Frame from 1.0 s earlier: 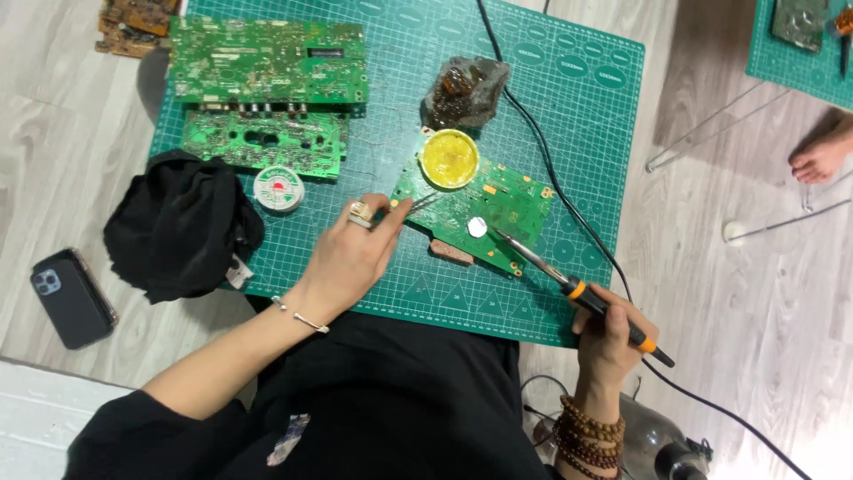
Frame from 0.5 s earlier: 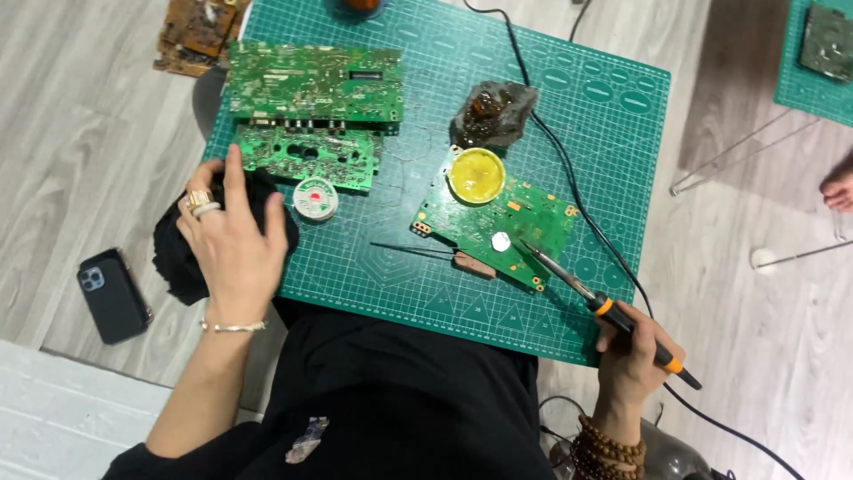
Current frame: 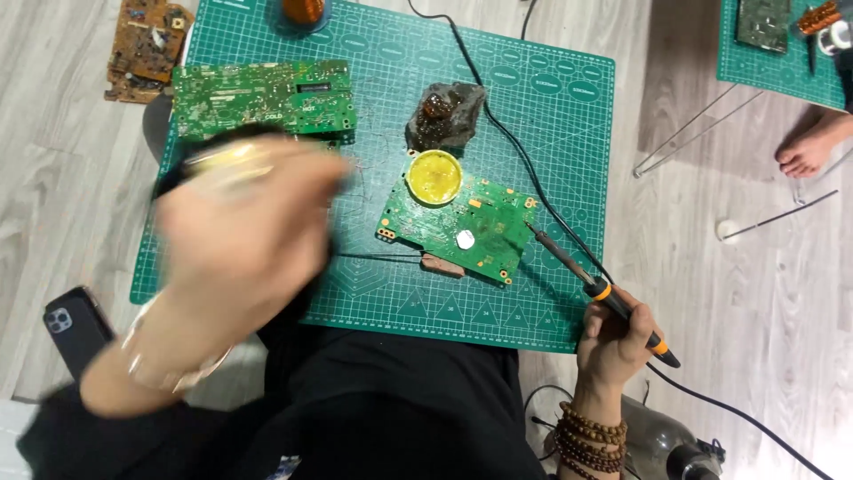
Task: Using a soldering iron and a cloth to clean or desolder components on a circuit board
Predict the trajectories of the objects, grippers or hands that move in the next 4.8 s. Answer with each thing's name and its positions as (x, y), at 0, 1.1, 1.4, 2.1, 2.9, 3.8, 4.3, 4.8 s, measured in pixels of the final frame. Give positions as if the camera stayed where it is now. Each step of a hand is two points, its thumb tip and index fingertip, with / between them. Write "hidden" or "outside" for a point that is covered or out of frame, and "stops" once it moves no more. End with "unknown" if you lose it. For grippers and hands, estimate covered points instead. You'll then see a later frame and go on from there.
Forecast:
soldering iron with black and orange handle: (600, 289) (635, 287) (632, 286) (629, 285) (627, 282) (626, 261) (570, 137) (583, 156)
black cloth: (247, 220) (401, 238) (400, 232) (394, 232) (389, 217) (325, 223) (285, 217) (289, 217)
small green circuit board with white sticker: (464, 225) (496, 237) (494, 232) (480, 213) (491, 209) (472, 195) stops
left hand: (320, 188)/(343, 160) (481, 224)/(489, 198) (478, 209)/(486, 182) (465, 165)/(475, 162) (470, 217)/(465, 213) (232, 203)/(255, 198) (355, 265)/(368, 250) (402, 246)/(403, 219)
right hand: (647, 309)/(619, 291) (683, 311)/(653, 291) (680, 307)/(650, 293) (677, 304)/(647, 288) (674, 300)/(644, 285) (679, 286)/(642, 257) (620, 140)/(590, 149) (631, 162)/(608, 161)

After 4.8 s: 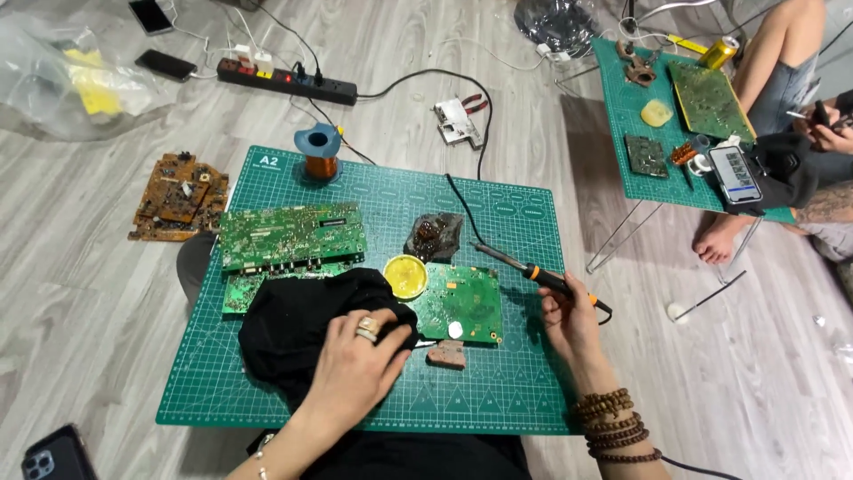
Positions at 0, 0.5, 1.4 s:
soldering iron with black and orange handle: (536, 273) (522, 271) (518, 266)
left hand: (406, 352)/(405, 328) (421, 358)/(420, 344) (448, 345)/(442, 340)
right hand: (571, 276)/(555, 276) (560, 278)/(540, 283) (557, 275)/(539, 283)

